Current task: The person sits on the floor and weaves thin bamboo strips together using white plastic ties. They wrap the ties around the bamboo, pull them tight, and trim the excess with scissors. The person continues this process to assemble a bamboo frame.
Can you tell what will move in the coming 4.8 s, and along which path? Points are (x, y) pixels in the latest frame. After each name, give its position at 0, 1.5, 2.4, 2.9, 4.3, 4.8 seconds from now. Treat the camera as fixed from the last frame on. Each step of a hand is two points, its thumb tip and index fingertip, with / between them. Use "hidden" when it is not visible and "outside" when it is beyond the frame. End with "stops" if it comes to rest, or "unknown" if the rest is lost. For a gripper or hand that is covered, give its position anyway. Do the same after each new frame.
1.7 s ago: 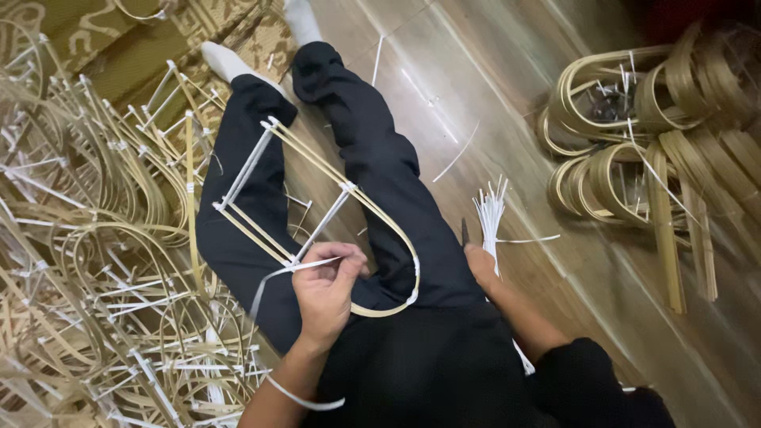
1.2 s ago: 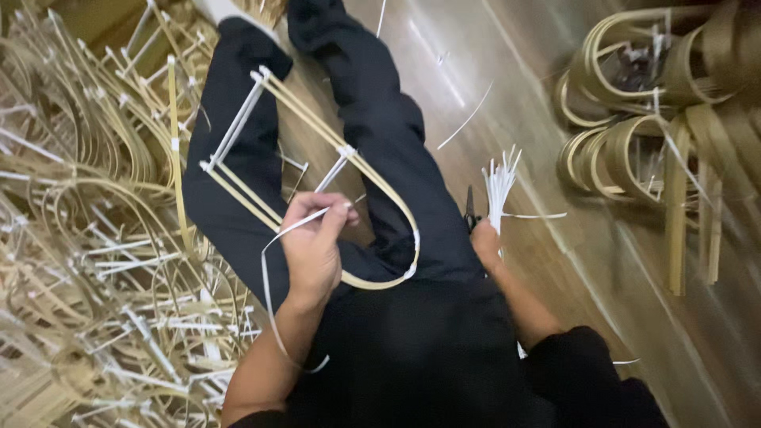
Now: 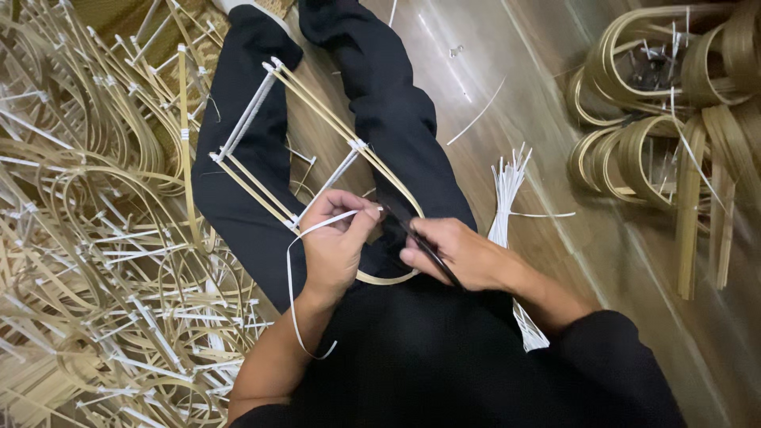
white plastic tie: (289, 264) (303, 264) (302, 263) (299, 251) (398, 202) (419, 234)
black scissors: (416, 240) (429, 246) (451, 256) (482, 208) (485, 229) hidden
left hand: (370, 207)/(361, 203) (383, 216)/(376, 210) (385, 215)/(380, 210) (379, 215)/(373, 207) (282, 196)/(277, 194) (405, 242)/(402, 237)
right hand: (402, 256)/(416, 251) (419, 262)/(428, 254) (443, 258)/(451, 265) (473, 211)/(486, 217) (560, 201)/(558, 190) (434, 250)/(427, 216)

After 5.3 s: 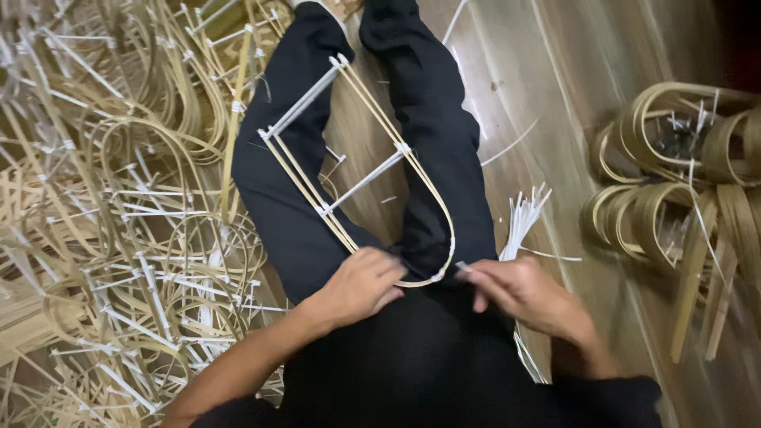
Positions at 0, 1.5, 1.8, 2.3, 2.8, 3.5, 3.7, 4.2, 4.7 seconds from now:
U-shaped bamboo frame with white crossbars: (360, 178) (398, 147) (393, 144) (379, 146) (408, 144) (461, 206) (463, 188) (386, 135) (386, 77)
white plastic tie: (464, 269) (447, 272) (443, 215) (422, 217) (436, 209) (443, 184) (435, 170) (433, 151) (423, 214)
left hand: (401, 290)/(399, 272) (412, 220)/(408, 223) (402, 212)/(397, 211) (418, 213)/(408, 214) (397, 200)/(399, 208) (454, 238)/(453, 263) (441, 219)/(443, 242) (445, 200)/(446, 195) (393, 97)/(395, 111)
right hand: (471, 275)/(459, 273) (442, 197)/(429, 203) (450, 214)/(433, 224) (438, 222)/(423, 222) (458, 219)/(438, 219) (440, 158)/(420, 150) (431, 145)/(411, 131) (493, 238)/(489, 201) (444, 228)/(431, 221)

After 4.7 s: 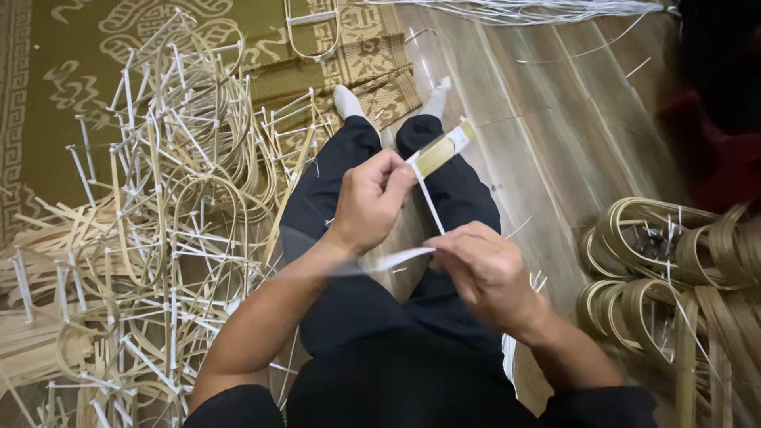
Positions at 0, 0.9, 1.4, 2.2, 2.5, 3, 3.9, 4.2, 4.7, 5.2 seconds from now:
U-shaped bamboo frame with white crossbars: (404, 172) (346, 143) (389, 210) (388, 204) (376, 200) (360, 168) (412, 190) (400, 191) (440, 237) (371, 183)
white plastic tie: (428, 247) (406, 189) (413, 250) (395, 186) (410, 201) (412, 241) (426, 221) (419, 230) (418, 194) (375, 191)
left hand: (413, 172)/(412, 183) (331, 186)/(335, 195) (402, 231)/(399, 243) (407, 219)/(414, 229) (429, 227)/(429, 226) (423, 215)/(410, 221) (411, 207)/(406, 215) (402, 219)/(401, 226) (427, 237)/(435, 252) (427, 225)/(423, 225)
right hand: (443, 254)/(435, 243) (536, 278)/(535, 251) (419, 259)/(414, 259) (402, 189)/(396, 172) (436, 214)/(435, 188) (444, 242)/(436, 237) (439, 242)/(443, 208) (427, 237)/(423, 233) (411, 176)/(406, 170) (414, 202)/(411, 183)

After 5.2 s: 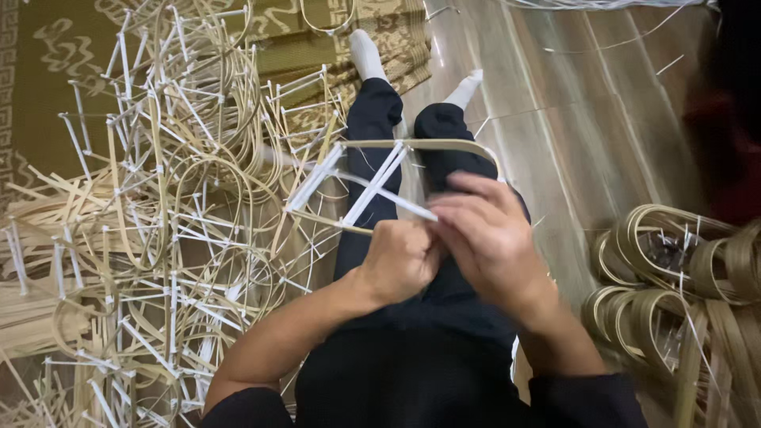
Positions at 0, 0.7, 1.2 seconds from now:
U-shaped bamboo frame with white crossbars: (392, 188) (430, 200) (446, 199)
white plastic tie: (398, 200) (425, 260) (446, 232)
left hand: (450, 238)/(445, 236) (427, 211)/(420, 223) (433, 213)/(422, 224)
right hand: (442, 217)/(441, 199) (448, 246)/(442, 235) (454, 246)/(463, 212)

